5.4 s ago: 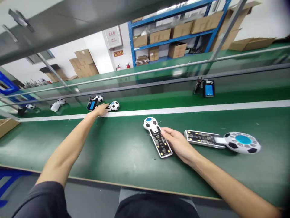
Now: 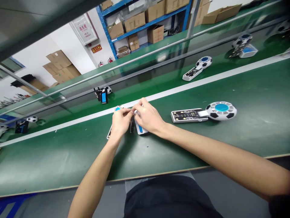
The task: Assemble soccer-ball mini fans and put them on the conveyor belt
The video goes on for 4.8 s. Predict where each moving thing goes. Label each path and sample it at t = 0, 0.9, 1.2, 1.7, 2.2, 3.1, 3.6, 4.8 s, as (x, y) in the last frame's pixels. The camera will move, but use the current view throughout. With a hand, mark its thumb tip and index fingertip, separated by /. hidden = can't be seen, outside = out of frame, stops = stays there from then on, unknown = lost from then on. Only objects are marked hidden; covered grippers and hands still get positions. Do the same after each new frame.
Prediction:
white soccer-ball mini fan: (140, 121) (141, 120) (139, 119) (139, 84) (130, 86) stops
white soccer-ball mini fan: (198, 68) (198, 68) (198, 68) (198, 68) (148, 75) (145, 124) (142, 122) (139, 125)
left hand: (134, 111)/(135, 113) (137, 118)/(134, 118) (135, 114)/(134, 114) (128, 96)/(129, 93) (141, 104)/(142, 101) (150, 128)/(144, 122) (148, 123)/(145, 118) (144, 122)/(145, 118)
right hand: (138, 113)/(135, 111) (138, 118)/(138, 121) (141, 115)/(138, 117) (143, 81)/(143, 78) (152, 74)/(155, 70) (141, 112)/(139, 105) (139, 100)/(140, 107) (141, 117)/(142, 118)

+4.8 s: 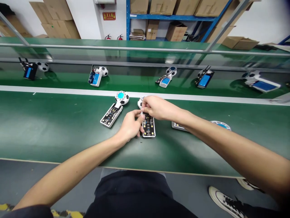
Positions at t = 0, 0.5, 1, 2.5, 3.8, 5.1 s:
left hand: (145, 116)/(146, 112) (143, 112)/(146, 113) (141, 113)/(149, 106) (143, 114)/(147, 112) (144, 114)/(143, 111) (142, 114)/(142, 111)
right hand: (143, 110)/(144, 111) (143, 108)/(144, 110) (149, 114)/(148, 120) (152, 112)/(146, 111) (148, 119)/(142, 109) (148, 117)/(145, 108)

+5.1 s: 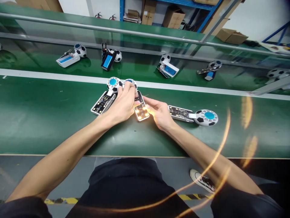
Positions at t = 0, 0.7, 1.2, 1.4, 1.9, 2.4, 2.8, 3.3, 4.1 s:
left hand: (136, 102)/(137, 99) (134, 102)/(134, 99) (133, 103)/(135, 99) (133, 104)/(134, 100) (133, 103)/(136, 99) (135, 101)/(136, 97) (135, 100)/(136, 97) (133, 100)/(135, 97) (137, 96)/(131, 98)
right hand: (143, 105)/(139, 96) (142, 103)/(138, 95) (146, 108)/(138, 107) (147, 107)/(138, 107) (144, 108)/(138, 103) (141, 102)/(137, 100) (138, 103)/(136, 90) (136, 102)/(135, 93) (136, 104)/(137, 95)

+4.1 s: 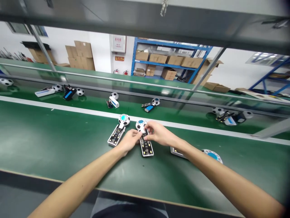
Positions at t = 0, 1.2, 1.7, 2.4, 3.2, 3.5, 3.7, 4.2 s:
white soccer-ball mini fan: (145, 139) (146, 132) (152, 142) (150, 140) stops
left hand: (145, 132)/(140, 133) (144, 126)/(143, 133) (152, 140)/(153, 133) (148, 134)/(149, 133) (145, 138)/(150, 132) (143, 139)/(149, 133) (143, 138)/(147, 131) (145, 136)/(147, 133)
right hand: (144, 138)/(145, 131) (150, 132)/(154, 129) (152, 130)/(154, 126) (151, 135)/(148, 137) (148, 134)/(146, 137) stops

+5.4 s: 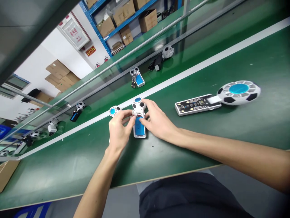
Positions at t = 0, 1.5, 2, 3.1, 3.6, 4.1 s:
white soccer-ball mini fan: (113, 121) (113, 121) (113, 121) (134, 119) (145, 125) (146, 127)
white soccer-ball mini fan: (140, 118) (53, 74) (80, 106) (55, 120) stops
left hand: (134, 116)/(134, 112) (88, 94)/(88, 91) (86, 108)/(88, 110) (142, 122)/(131, 115) (139, 118)/(139, 120) (141, 119)/(140, 123)
right hand: (142, 119)/(140, 103) (96, 97)/(100, 94) (126, 84)/(127, 83) (127, 96)/(131, 107) (140, 112)/(135, 111) (143, 118)/(141, 121)

